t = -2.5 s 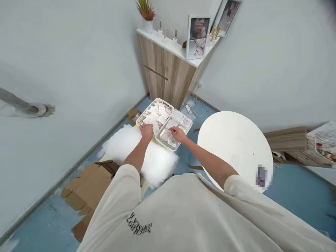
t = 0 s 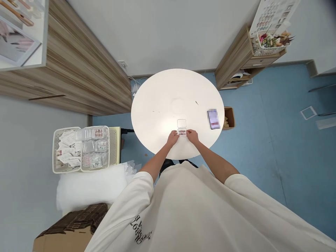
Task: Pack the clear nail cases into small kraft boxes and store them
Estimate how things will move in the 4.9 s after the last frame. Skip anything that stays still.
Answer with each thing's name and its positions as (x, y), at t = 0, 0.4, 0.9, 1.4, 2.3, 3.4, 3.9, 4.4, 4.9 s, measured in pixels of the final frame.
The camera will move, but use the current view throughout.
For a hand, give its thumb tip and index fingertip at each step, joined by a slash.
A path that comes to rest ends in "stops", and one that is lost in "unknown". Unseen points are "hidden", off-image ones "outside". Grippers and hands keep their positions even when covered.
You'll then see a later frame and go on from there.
left hand: (180, 136)/(177, 132) (178, 129)/(177, 124) (178, 127)/(176, 121) (177, 130)/(176, 124) (175, 143)/(179, 132) (168, 157)/(168, 143) (144, 174)/(141, 163) (121, 200)/(118, 190) (118, 201)/(113, 190)
right hand: (187, 133)/(185, 133) (189, 128)/(187, 124) (187, 126)/(186, 121) (186, 129)/(185, 122) (187, 142)/(183, 132) (185, 146)/(181, 137) (154, 164)/(151, 157) (124, 192)/(122, 185) (116, 193)/(113, 188)

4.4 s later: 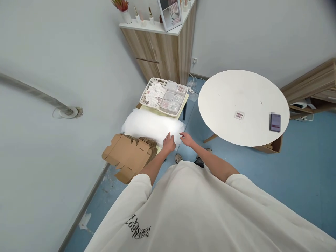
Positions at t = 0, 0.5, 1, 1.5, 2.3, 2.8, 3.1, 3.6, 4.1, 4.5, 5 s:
white foam wrapping sheet: (160, 127) (160, 127) (168, 129) (199, 126) (226, 123) (224, 122) (225, 119) (230, 112) (228, 113) (227, 111) (230, 110)
left hand: (174, 143)/(174, 135) (171, 143)/(170, 134) (180, 144)/(181, 134) (200, 138)/(201, 131) (230, 132)/(228, 127) (225, 133)/(229, 125) (224, 130)/(229, 123) (223, 119)/(231, 117) (225, 120)/(227, 114) (220, 119)/(226, 114) (224, 117)/(228, 113)
right hand: (181, 137)/(179, 133) (174, 135)/(171, 132) (179, 129)/(176, 127) (212, 126)/(211, 121) (246, 121)/(244, 118) (241, 117)/(242, 113) (243, 115)/(245, 112) (244, 114)/(245, 112) (237, 113)/(235, 112) (237, 117)/(236, 112) (236, 120)/(238, 114)

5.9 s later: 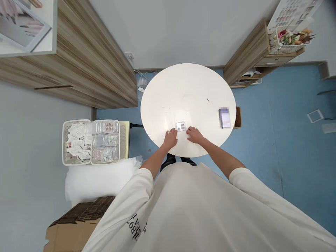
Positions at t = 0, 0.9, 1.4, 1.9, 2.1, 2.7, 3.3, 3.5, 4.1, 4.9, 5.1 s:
left hand: (176, 139)/(177, 132) (175, 130)/(176, 132) (181, 135)/(187, 130) (180, 135)/(185, 125) (180, 134)/(185, 125) (178, 132)/(181, 120) (170, 130)/(168, 125) (172, 129)/(166, 127) (178, 128)/(175, 125) (179, 129)/(181, 124) (178, 133)/(182, 124)
right hand: (188, 138)/(187, 135) (186, 131)/(187, 129) (188, 124)/(188, 126) (189, 127)/(192, 124) (190, 127)/(192, 125) (184, 129)/(183, 128) (183, 129)/(181, 124) (183, 129)/(181, 124) (183, 128)/(181, 124) (187, 131)/(182, 126) (187, 131)/(182, 126)

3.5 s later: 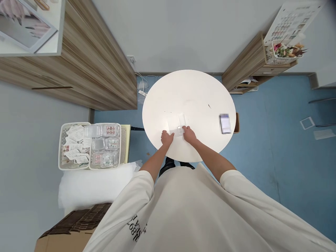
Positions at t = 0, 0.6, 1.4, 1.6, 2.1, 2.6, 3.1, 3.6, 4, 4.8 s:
white foam wrapping sheet: (176, 125) (179, 122) (181, 123) (181, 122) (182, 125) (182, 131) (181, 130) (181, 129) (166, 124) (160, 120)
left hand: (173, 133)/(167, 132) (180, 132)/(177, 130) (181, 133)/(183, 128) (180, 138)/(184, 129) (180, 139)/(184, 132) (182, 140)/(183, 138) (178, 140)/(179, 132) (178, 143)/(182, 134) (166, 138)/(167, 128) (157, 133)/(160, 123)
right hand: (185, 133)/(183, 129) (185, 133)/(183, 128) (189, 136)/(184, 131) (189, 136)/(184, 131) (188, 139)/(184, 133) (187, 140)/(185, 137) (185, 129)/(184, 125) (184, 132)/(186, 131) (170, 126)/(172, 125) (167, 124)/(166, 123)

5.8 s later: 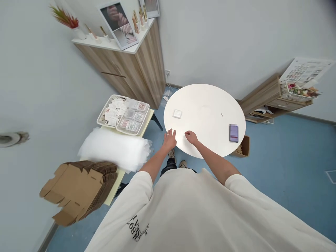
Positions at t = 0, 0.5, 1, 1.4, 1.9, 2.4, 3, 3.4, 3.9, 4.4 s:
flat kraft box blank: (72, 191) (72, 191) (72, 191) (81, 182) (82, 182) (82, 182) (78, 184) (66, 184) (120, 151) (197, 135)
left hand: (174, 140)/(175, 131) (157, 153)/(157, 144) (108, 184)/(108, 178) (92, 201)/(88, 199) (90, 204)/(85, 198) (91, 207)/(81, 196) (76, 215)/(80, 199) (62, 217)/(59, 201) (116, 177)/(114, 162) (195, 149)/(198, 137)
right hand: (186, 136)/(184, 134) (170, 144)/(167, 143) (123, 173)/(121, 172) (99, 192)/(95, 191) (101, 190)/(97, 187) (98, 190)/(96, 185) (92, 192)/(85, 189) (79, 189)/(66, 185) (130, 158)/(123, 149) (206, 144)/(202, 133)

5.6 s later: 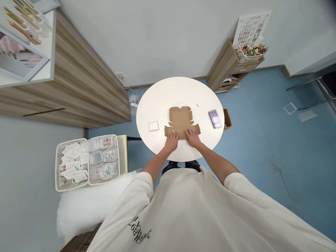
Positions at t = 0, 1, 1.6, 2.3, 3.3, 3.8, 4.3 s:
left hand: (176, 141)/(179, 133) (176, 136)/(177, 132) (176, 135)/(178, 132) (177, 133)/(179, 128) (172, 131)/(172, 127) (178, 130)/(175, 124) (176, 130)/(174, 129)
right hand: (188, 139)/(185, 130) (186, 129)/(185, 127) (184, 118)/(185, 111) (183, 131)/(182, 120) (183, 135)/(182, 121) stops

